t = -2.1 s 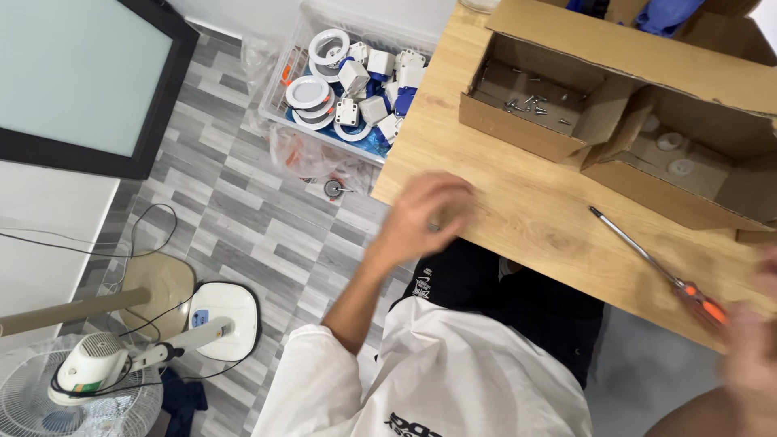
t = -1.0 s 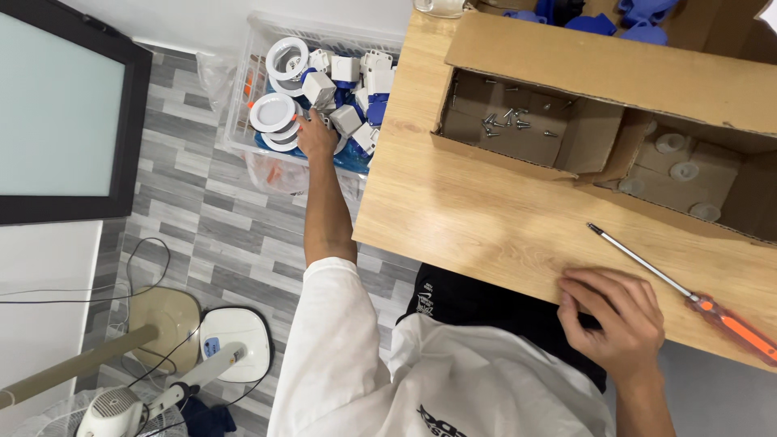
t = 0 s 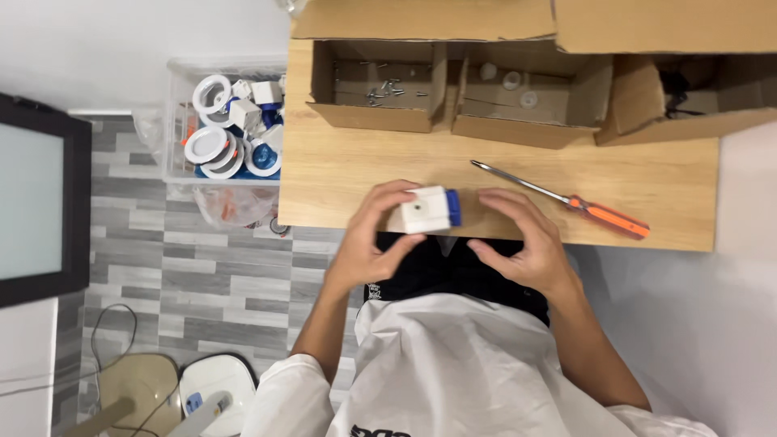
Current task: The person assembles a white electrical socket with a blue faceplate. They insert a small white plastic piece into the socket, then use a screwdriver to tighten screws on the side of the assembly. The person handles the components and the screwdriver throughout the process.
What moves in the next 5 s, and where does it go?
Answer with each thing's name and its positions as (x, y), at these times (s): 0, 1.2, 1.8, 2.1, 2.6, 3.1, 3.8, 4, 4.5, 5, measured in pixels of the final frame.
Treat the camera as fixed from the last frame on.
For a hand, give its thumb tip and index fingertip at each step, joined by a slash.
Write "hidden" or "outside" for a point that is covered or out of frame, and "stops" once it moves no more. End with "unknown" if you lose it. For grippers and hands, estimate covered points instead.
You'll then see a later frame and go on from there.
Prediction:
white socket with blue faceplate: (430, 210) (478, 203) stops
small white plastic cap: (416, 208) (464, 215) (463, 212) (462, 211) (461, 212) (458, 211) (458, 176) (456, 170) (478, 121) (487, 115)
left hand: (425, 238)/(416, 194) (477, 220)/(480, 188) (472, 220)/(472, 204) (467, 218)/(455, 206) (471, 213)/(473, 196) (470, 214)/(475, 199) (482, 189)/(475, 162) (490, 183)/(478, 154) (493, 127)/(490, 116) (476, 97)/(476, 83)

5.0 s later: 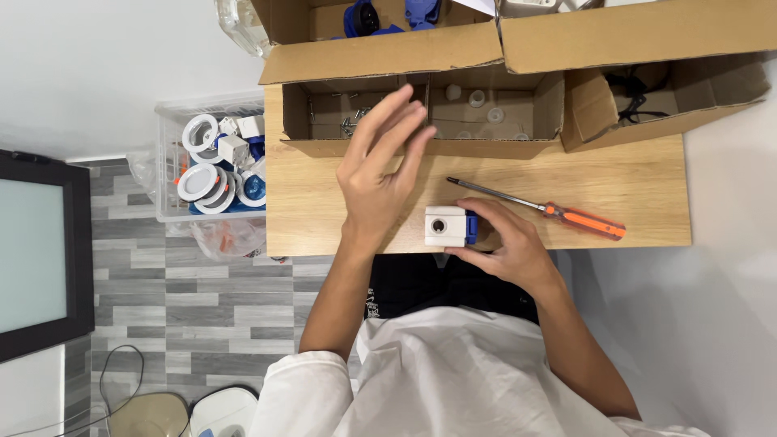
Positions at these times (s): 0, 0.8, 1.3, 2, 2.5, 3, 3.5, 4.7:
small white plastic cap: (452, 136) (465, 126) stops
orange-handled screwdriver: (538, 206) (538, 206) (568, 219) (567, 241) (566, 246) (562, 250) stops
left hand: (432, 124)/(428, 112) (474, 239)/(456, 207) (472, 238)/(452, 199) stops
right hand: (452, 247)/(461, 202) (566, 234)/(593, 197) (605, 237)/(632, 221) (633, 248)/(633, 239) (631, 235)/(617, 253) (613, 260)/(607, 246) (600, 285)/(610, 239) (598, 265)/(611, 255)

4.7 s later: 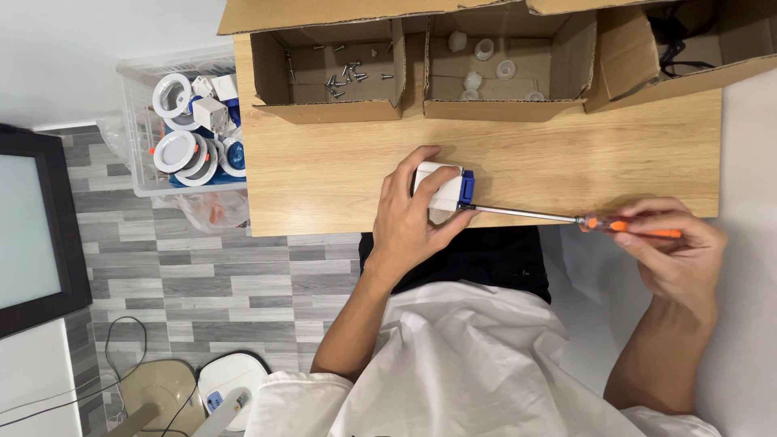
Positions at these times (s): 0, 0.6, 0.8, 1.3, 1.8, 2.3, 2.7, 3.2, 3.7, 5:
right hand: (616, 237)/(632, 226) (616, 236)/(634, 215) (642, 227)/(619, 206) (614, 241)/(635, 219) (617, 235)/(629, 222) (624, 226)/(622, 222) (618, 245)/(630, 215) (624, 239)/(632, 229) (632, 226)/(625, 224) (618, 247)/(620, 232)

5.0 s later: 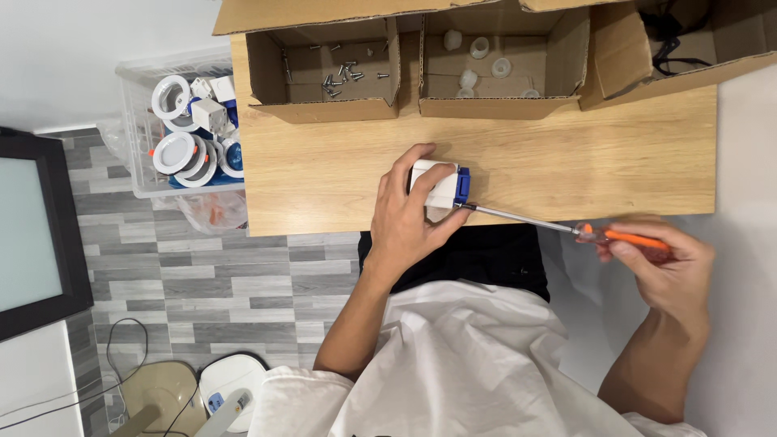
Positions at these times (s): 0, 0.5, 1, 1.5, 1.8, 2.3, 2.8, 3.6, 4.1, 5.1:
orange-handled screwdriver: (572, 229) (584, 228) (581, 231) (589, 229) (593, 228) (599, 219) (592, 220) (575, 218) (572, 218) (569, 222)
small silver screw: (461, 204) (463, 208) (478, 228) hidden hidden hidden hidden hidden hidden hidden
left hand: (464, 206)/(449, 168) (466, 225)/(452, 197) (473, 230)/(479, 225) (364, 88)/(354, 89) (329, 69)/(333, 77) (473, 204)/(449, 163) (453, 206)/(448, 196) (468, 219)/(459, 186) stops
right hand: (613, 244)/(615, 229) (633, 252)/(645, 235) (634, 251)/(642, 233) (644, 253)/(653, 234) (648, 251)/(655, 234) (678, 236)/(671, 223) (672, 233)/(666, 220) (654, 216)/(631, 215) (619, 240)/(635, 224) (629, 209)/(613, 218)

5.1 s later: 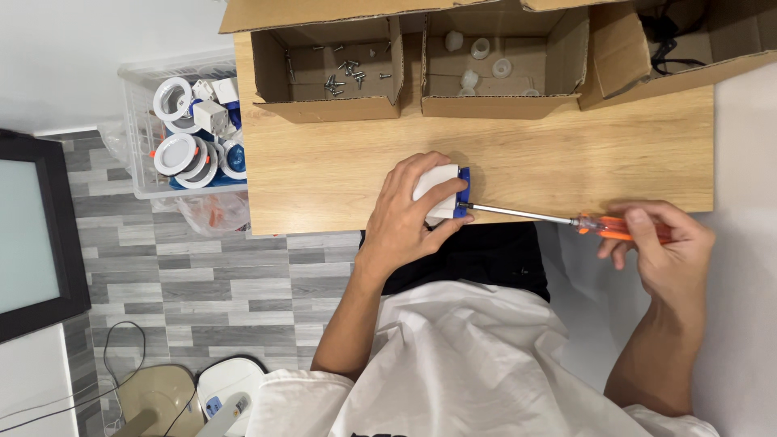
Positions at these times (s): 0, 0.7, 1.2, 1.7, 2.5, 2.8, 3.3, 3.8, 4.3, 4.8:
right hand: (630, 207)/(614, 216) (625, 221)/(620, 216) (632, 215)/(613, 217) (612, 237)/(631, 210) (638, 219)/(616, 221) (615, 241)/(633, 223) (619, 231)/(623, 218) (623, 230)/(623, 221) (620, 229)/(619, 220) (625, 233)/(620, 221)

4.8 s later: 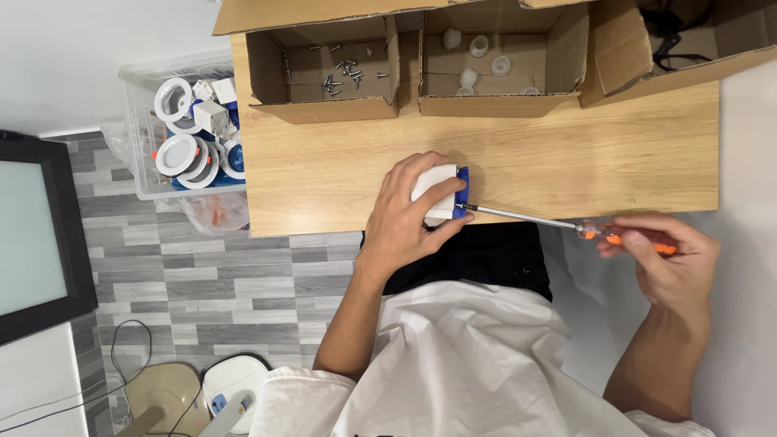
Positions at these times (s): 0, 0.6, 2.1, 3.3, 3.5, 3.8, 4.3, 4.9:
orange-handled screwdriver: (574, 226) (586, 230) (599, 225) (581, 222) (577, 223) (574, 226) (566, 229) (566, 228)
left hand: (471, 213)/(459, 183) (478, 229)/(469, 208) (473, 212)/(460, 156) (468, 207)/(465, 195) (466, 206)/(466, 196) (459, 205)/(466, 196) stops
right hand: (626, 234)/(621, 221) (644, 250)/(647, 233) (668, 251)/(666, 230) (655, 238)/(654, 222) (632, 244)/(640, 224) (619, 250)/(629, 222) (623, 231)/(606, 228) (636, 226)/(614, 220)

